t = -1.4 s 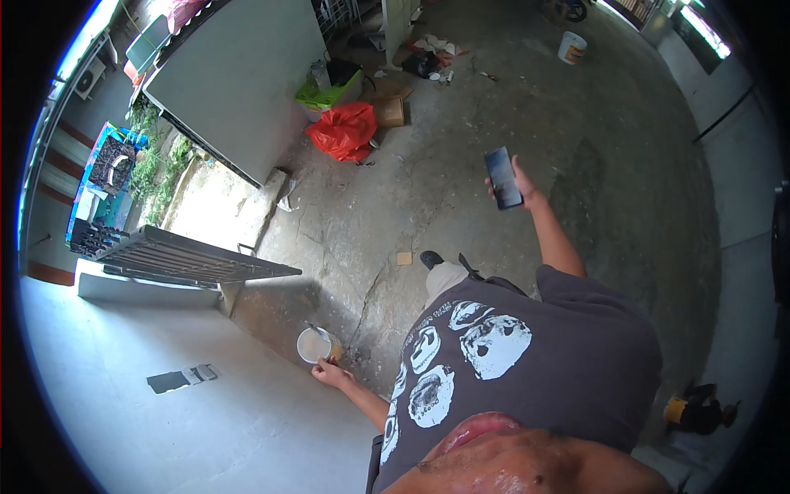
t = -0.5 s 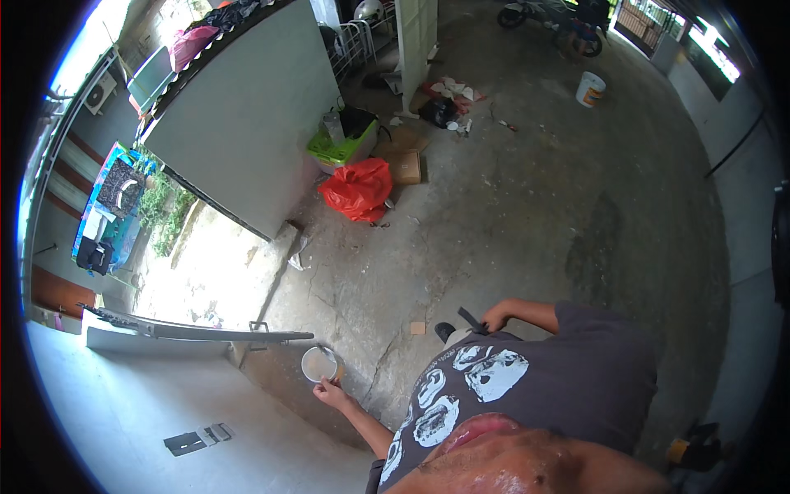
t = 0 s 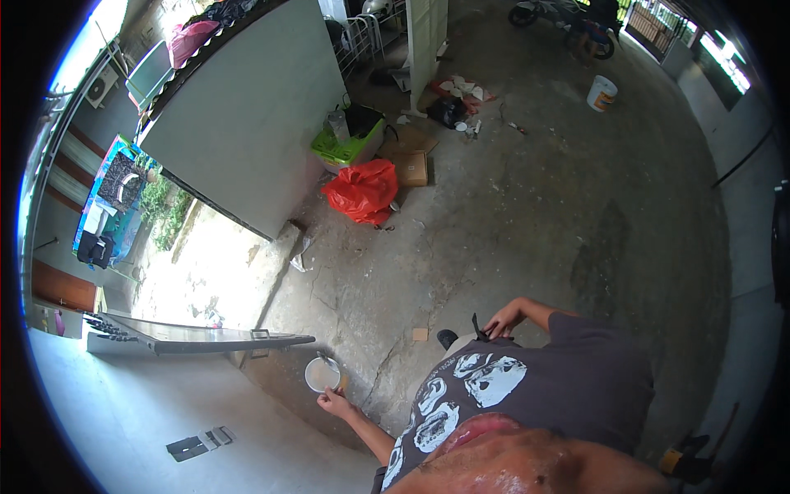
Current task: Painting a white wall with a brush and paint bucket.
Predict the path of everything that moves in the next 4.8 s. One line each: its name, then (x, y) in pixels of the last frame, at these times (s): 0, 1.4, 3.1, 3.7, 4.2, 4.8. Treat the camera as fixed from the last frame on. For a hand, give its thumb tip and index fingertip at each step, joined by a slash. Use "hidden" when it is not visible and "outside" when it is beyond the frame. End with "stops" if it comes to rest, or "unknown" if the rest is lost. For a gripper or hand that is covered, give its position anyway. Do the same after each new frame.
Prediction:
small white paint bucket: (325, 377) (336, 283) (357, 269) (392, 277) (386, 293) (396, 296)
white paintbrush: (331, 364) (353, 280) (371, 272) (407, 277) (403, 292) (415, 302)
left hand: (325, 387)/(327, 393) (326, 293)/(321, 298) (344, 279)/(339, 283) (379, 281)/(374, 286) (374, 296)/(368, 301) (383, 302)/(376, 303)

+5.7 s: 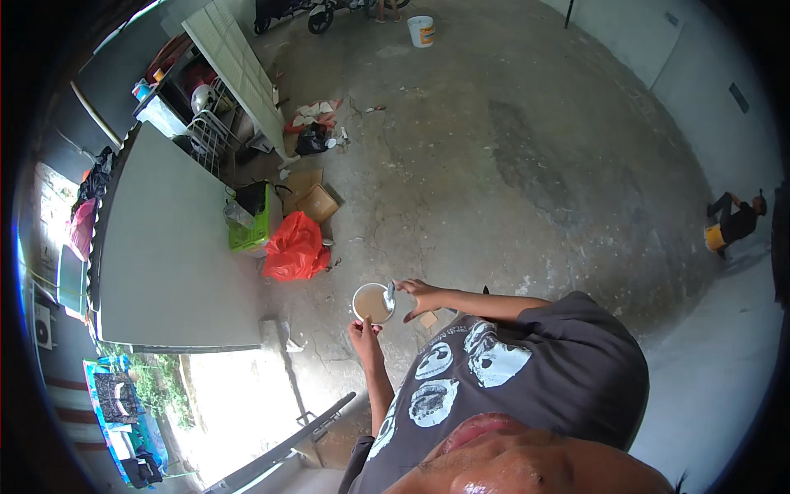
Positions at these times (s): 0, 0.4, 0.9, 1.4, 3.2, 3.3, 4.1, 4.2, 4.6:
small white paint bucket: (374, 304) (380, 296) (384, 296) (385, 299) (372, 320) (374, 322) (372, 327) (385, 316) (474, 256)
white paintbrush: (390, 294) (393, 290) (399, 291) (400, 293) (393, 300) (393, 304) (391, 300) (409, 288) (520, 219)
left hand: (366, 316)/(362, 322) (367, 310)/(363, 316) (369, 310)/(367, 317) (368, 309)/(366, 318) (397, 334)/(349, 319) (399, 336)/(351, 321) (395, 336)/(350, 324) (407, 327)/(362, 314) (491, 273)/(456, 245)
right hand: (406, 324)/(394, 280) (400, 317)/(390, 263) (402, 319)/(390, 265) (403, 320)/(393, 266) (405, 293)/(394, 274) (402, 298)/(392, 279) (395, 292)/(398, 287) (414, 278)/(416, 274) (529, 208)/(527, 210)

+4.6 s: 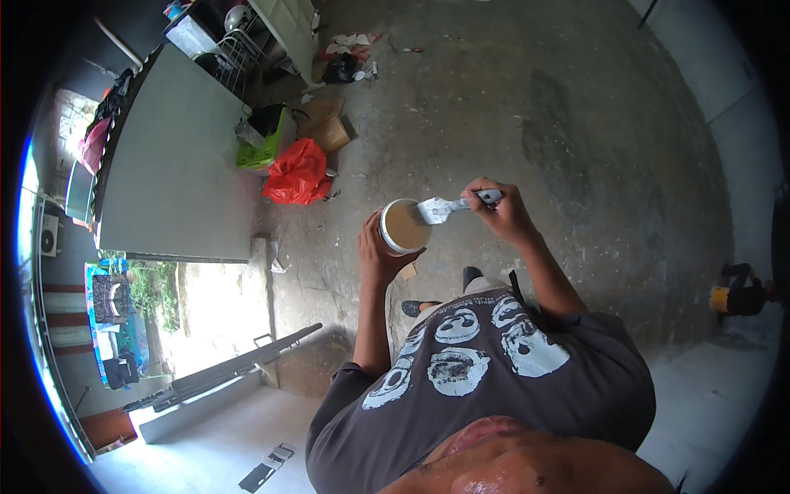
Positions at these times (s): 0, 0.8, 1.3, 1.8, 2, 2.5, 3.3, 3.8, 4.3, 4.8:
small white paint bucket: (404, 227) (474, 187) (473, 188) (475, 197) (477, 198) (471, 204) hidden hidden (467, 210) (481, 213)
white paintbrush: (454, 206) (548, 172) (531, 182) (531, 190) (535, 190) (541, 187) (547, 186) (550, 185) (556, 178) (539, 197)
left hand: (420, 249)/(384, 212) (484, 212)/(460, 168) (483, 212)/(456, 169) (484, 221)/(461, 177) (485, 223)/(463, 178) (479, 229)/(458, 186) unknown
right hand: (468, 197)/(469, 197) (574, 164)/(568, 169) (552, 185)/(549, 173) (557, 192)/(552, 186) (562, 188)/(554, 181) (572, 181)/(566, 178) (578, 180)/(572, 177) (582, 178)/(575, 175) (594, 175)/(585, 171) (567, 190)/(559, 185)

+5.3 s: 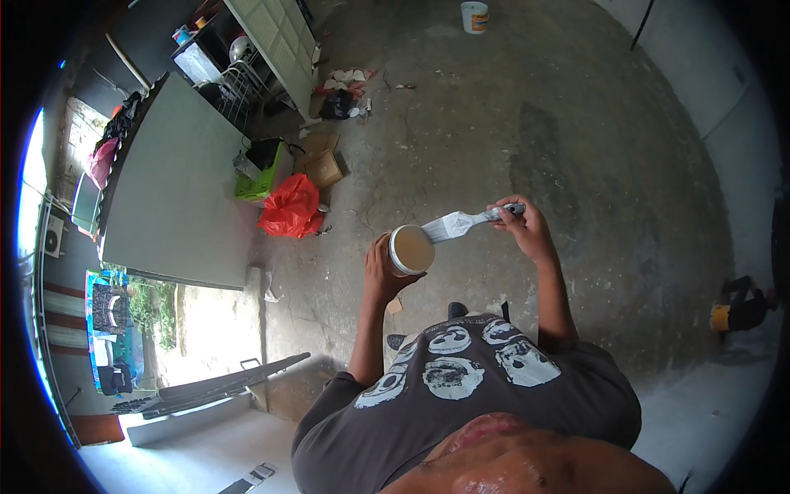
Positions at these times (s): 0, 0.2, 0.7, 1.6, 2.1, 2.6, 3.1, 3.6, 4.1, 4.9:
small white paint bucket: (410, 250) (399, 251) (408, 252) (398, 255) (393, 262) (341, 303) (274, 340) (251, 337) (208, 309) (196, 308)
white paintbrush: (472, 220) (467, 216) (455, 234) (454, 228) (449, 242) (389, 279) (297, 308) (272, 316) (235, 251) (202, 233)
right hand: (504, 210)/(500, 207) (502, 207)/(498, 203) (484, 223)/(479, 221) (481, 218)/(477, 214) (477, 238)/(477, 232) (410, 280)/(414, 269) (309, 307)/(318, 299) (280, 312)/(286, 303) (242, 246)/(249, 243) (207, 234)/(216, 233)

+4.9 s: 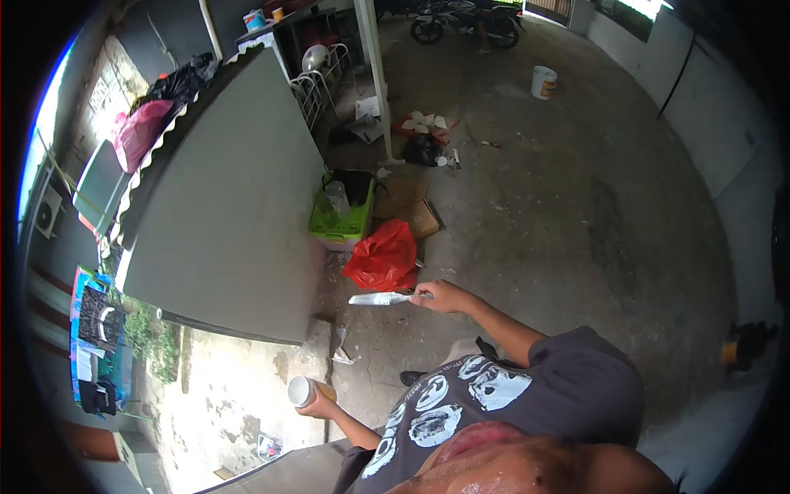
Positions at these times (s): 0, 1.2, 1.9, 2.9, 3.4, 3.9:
small white paint bucket: (306, 393) (287, 410) (251, 334) (231, 297) (223, 290) (227, 276)
white paintbrush: (390, 299) (255, 278) (191, 234) (223, 276) (219, 285) (232, 275)
left hand: (314, 383)/(297, 405) (290, 401)/(281, 423) (258, 333)/(242, 339) (237, 310)/(222, 291) (231, 303)/(215, 281) (234, 289)/(221, 267)
right hand: (414, 305)/(419, 302) (262, 285)/(266, 278) (202, 241)/(208, 236) (228, 279)/(239, 278) (223, 285)/(233, 282) (235, 277)/(243, 274)

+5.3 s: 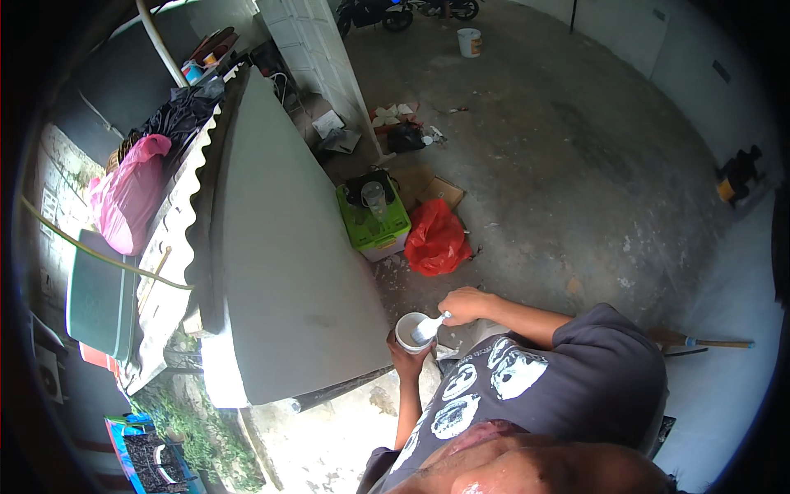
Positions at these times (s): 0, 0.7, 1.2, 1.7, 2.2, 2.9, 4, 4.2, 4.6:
small white paint bucket: (415, 333) (534, 235) (585, 216) (592, 210) (582, 192) (567, 160) (586, 162) (584, 166) (587, 169)
white paintbrush: (432, 325) (549, 229) (593, 218) (601, 215) (595, 196) (599, 170) (607, 175) stops
left hand: (434, 344)/(396, 331) (547, 254)/(519, 227) (589, 234)/(578, 201) (594, 230)/(585, 195) (583, 206)/(575, 175) (568, 174)/(568, 150) (586, 178)/(589, 154) stops
right hand: (449, 324)/(452, 316) (557, 232)/(555, 226) (599, 223)/(596, 222) (607, 218)/(604, 217) (601, 197)/(599, 197) (609, 176)/(608, 176) (619, 181)/(617, 191) (623, 186)/(621, 196) (623, 187)/(623, 185)

